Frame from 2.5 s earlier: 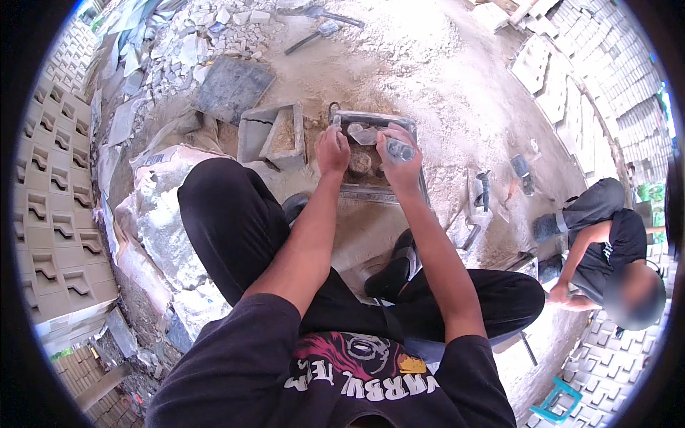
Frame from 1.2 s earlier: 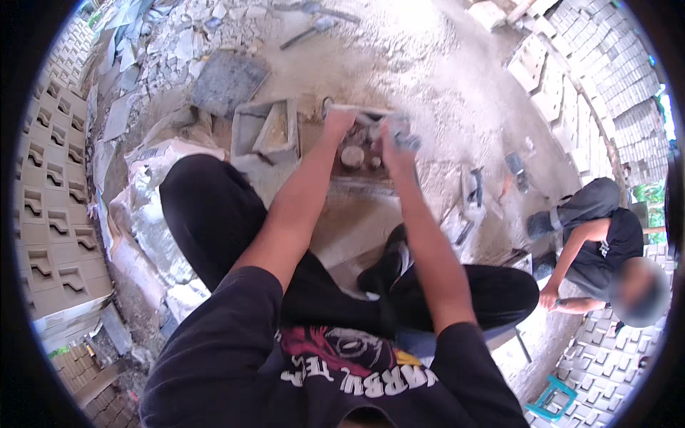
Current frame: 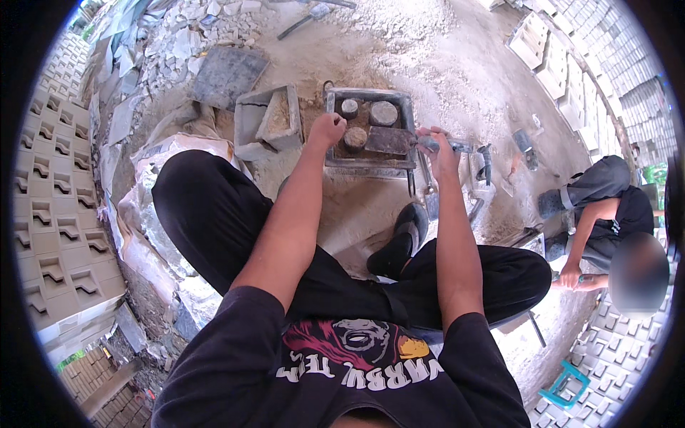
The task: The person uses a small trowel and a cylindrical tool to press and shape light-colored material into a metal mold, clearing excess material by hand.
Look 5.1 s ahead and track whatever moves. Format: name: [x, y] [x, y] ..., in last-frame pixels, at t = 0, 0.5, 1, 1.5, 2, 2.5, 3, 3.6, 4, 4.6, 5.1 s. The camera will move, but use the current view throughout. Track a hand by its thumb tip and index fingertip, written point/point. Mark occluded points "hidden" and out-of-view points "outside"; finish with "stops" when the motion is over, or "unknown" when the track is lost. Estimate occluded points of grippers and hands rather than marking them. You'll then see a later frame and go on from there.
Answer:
small flat-bladed trowel: [415, 141] [411, 142] [425, 121] [453, 127] [439, 123] [461, 120] [423, 110] stops
metal tamper with cylindrical handle: [426, 174] [426, 174] [426, 174] [426, 174] [426, 174] [426, 174] [426, 174] [426, 158] [470, 133] [466, 86] [428, 64]
left hand: [346, 122]/[341, 125] [347, 121]/[341, 124] [360, 132]/[349, 115] [394, 144]/[390, 120] [395, 163]/[390, 159] [383, 129]/[368, 107] [382, 116]/[368, 99] [371, 113]/[367, 103] [387, 134]/[379, 119] [366, 123]/[357, 107] [342, 109]/[326, 97]
right hand: [434, 135]/[434, 129] [428, 134]/[427, 129] [444, 117]/[444, 113] [468, 121]/[469, 118] [421, 120]/[426, 119] [460, 107]/[460, 113] [430, 141]/[434, 147] [420, 164]/[422, 163] [458, 122]/[454, 135] [447, 81]/[437, 103] [428, 86]/[420, 102]

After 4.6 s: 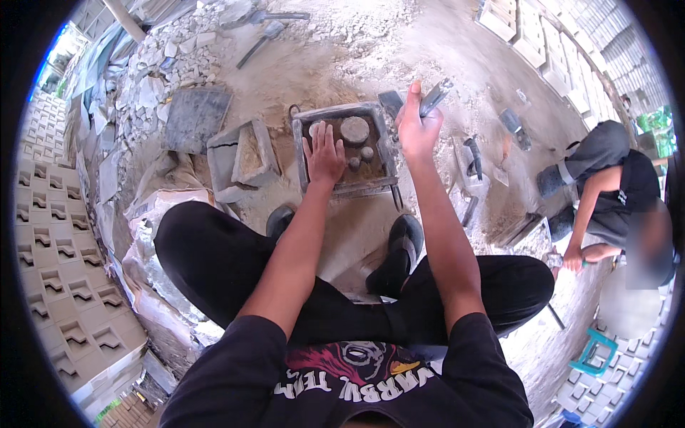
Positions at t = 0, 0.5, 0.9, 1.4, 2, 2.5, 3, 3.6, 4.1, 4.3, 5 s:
metal tamper with cylindrical handle: [420, 114] [383, 80] [382, 48] [377, 48] [388, 76] [392, 104] [395, 134] [389, 132] [390, 129] [386, 117] [383, 76]
left hand: [340, 142]/[328, 126] [313, 132]/[295, 121] [305, 130]/[291, 123] [304, 129]/[293, 130] stops
right hand: [412, 86]/[406, 113] [396, 91]/[391, 111] [397, 71]/[392, 92] [383, 67]/[381, 86] [392, 87]/[393, 113] [398, 112]/[395, 136] [403, 137]/[400, 163] [397, 141]/[399, 166] [403, 138]/[400, 161] [405, 126]/[401, 149] [398, 90]/[396, 115]

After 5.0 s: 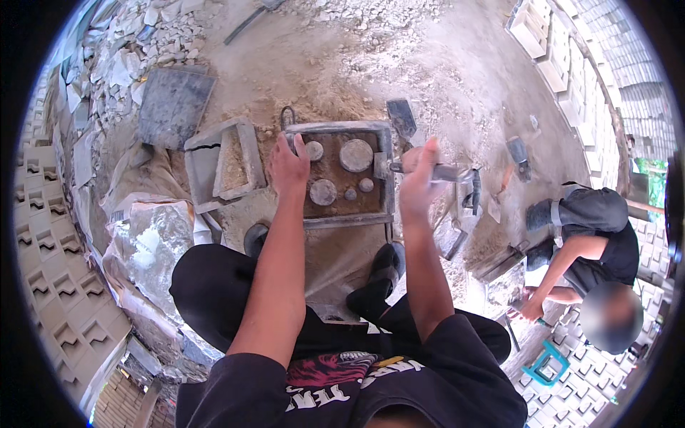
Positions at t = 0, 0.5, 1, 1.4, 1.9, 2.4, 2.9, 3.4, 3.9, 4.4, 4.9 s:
metal tamper with cylindrical handle: [422, 170] [419, 135] [424, 142] [418, 148] [420, 170] [411, 204] [421, 211] [409, 226] [410, 223] [404, 221] [401, 224]
right hand: [419, 135]/[410, 163] [418, 100]/[410, 126] [423, 111]/[411, 139] [417, 117]/[409, 147] [425, 143]/[415, 167] [422, 180]/[409, 195] [444, 185]/[429, 207] [435, 199]/[416, 222] [437, 190]/[419, 219] [440, 197]/[418, 226] [404, 199]/[396, 214]

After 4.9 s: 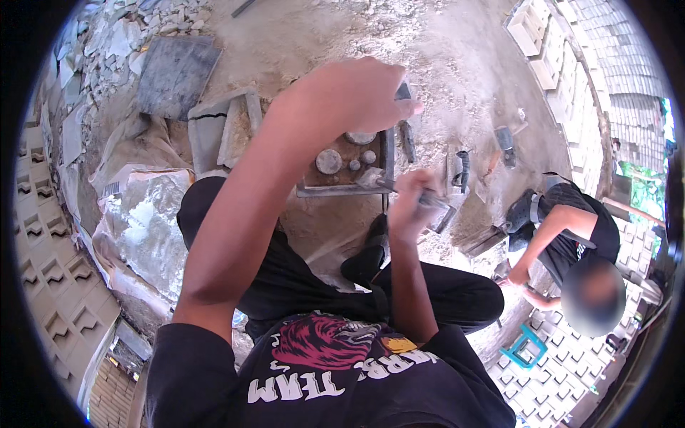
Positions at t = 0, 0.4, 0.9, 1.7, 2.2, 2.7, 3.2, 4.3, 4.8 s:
metal tamper with cylindrical handle: [409, 190] [413, 181] [411, 186] [408, 193] [413, 176] [416, 181] [414, 200] [407, 193] [381, 200]
left hand: [414, 106]/[385, 77] [418, 109]/[391, 80] [422, 117]/[395, 91] [422, 118]/[395, 93] [421, 118]/[395, 94] [425, 119]/[400, 93] [420, 121]/[395, 96] [425, 129]/[399, 104] [424, 123]/[396, 103]
right hand: [413, 167]/[403, 181] [440, 173]/[422, 182] [426, 170]/[413, 179] [433, 168]/[411, 194] [451, 158]/[427, 179] [437, 165]/[419, 181] [457, 189]/[428, 206] [435, 167]/[415, 192] [392, 178]/[380, 196]

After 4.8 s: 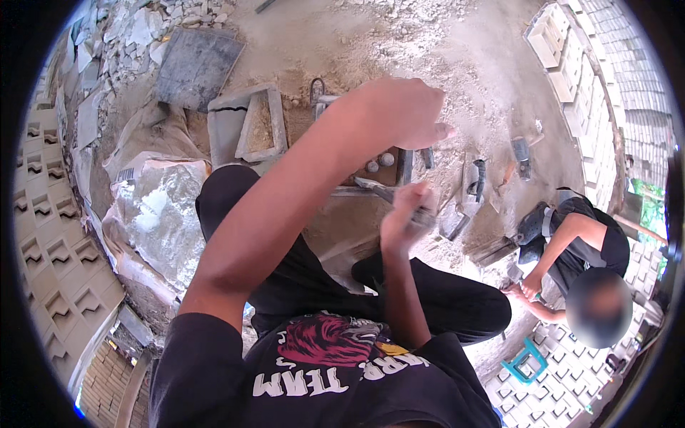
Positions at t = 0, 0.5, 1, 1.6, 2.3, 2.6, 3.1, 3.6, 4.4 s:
metal tamper with cylindrical handle: [398, 202] [399, 192] [393, 205] [393, 197] [402, 194] [394, 195] [367, 203] [377, 183] [377, 201]
left hand: [445, 128]/[419, 106] [446, 127]/[423, 100] [442, 122]/[415, 100] [443, 122]/[419, 101] [444, 118]/[418, 98] [444, 115]/[420, 95] [441, 107]/[413, 91] [441, 101]/[413, 86] [437, 103]/[409, 83]
right hand: [411, 181]/[397, 199] [403, 165]/[394, 188] [389, 169]/[380, 196] [398, 166]/[387, 193] [415, 167]/[402, 195] [388, 166]/[382, 190] [345, 170]/[344, 189] [367, 161]/[356, 182] [372, 185]/[376, 205]

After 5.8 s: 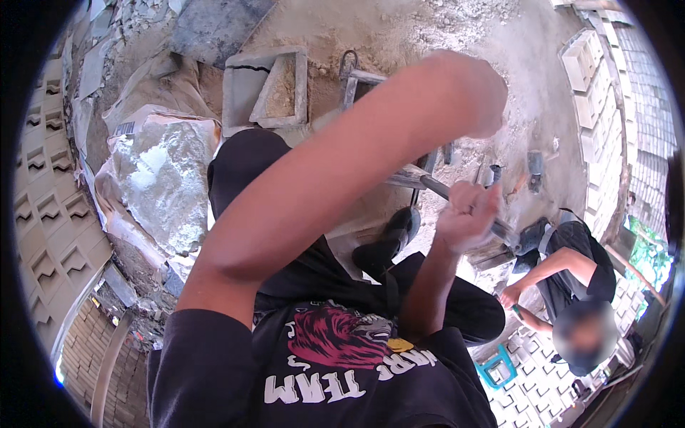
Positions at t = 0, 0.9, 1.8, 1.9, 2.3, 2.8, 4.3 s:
metal tamper with cylindrical handle: [458, 200] [429, 186] [448, 211] [416, 191] [455, 213] [456, 208] [449, 183]
left hand: [498, 125]/[472, 102] [500, 136]/[474, 108] [489, 128]/[465, 97] [491, 131]/[468, 99] [485, 129]/[465, 99] stops
right hand: [490, 188]/[470, 212] [448, 170]/[436, 186] [449, 181]/[430, 195] [421, 166]/[405, 179] [456, 177]/[437, 196] [452, 174]/[429, 183] [461, 160]/[448, 177]

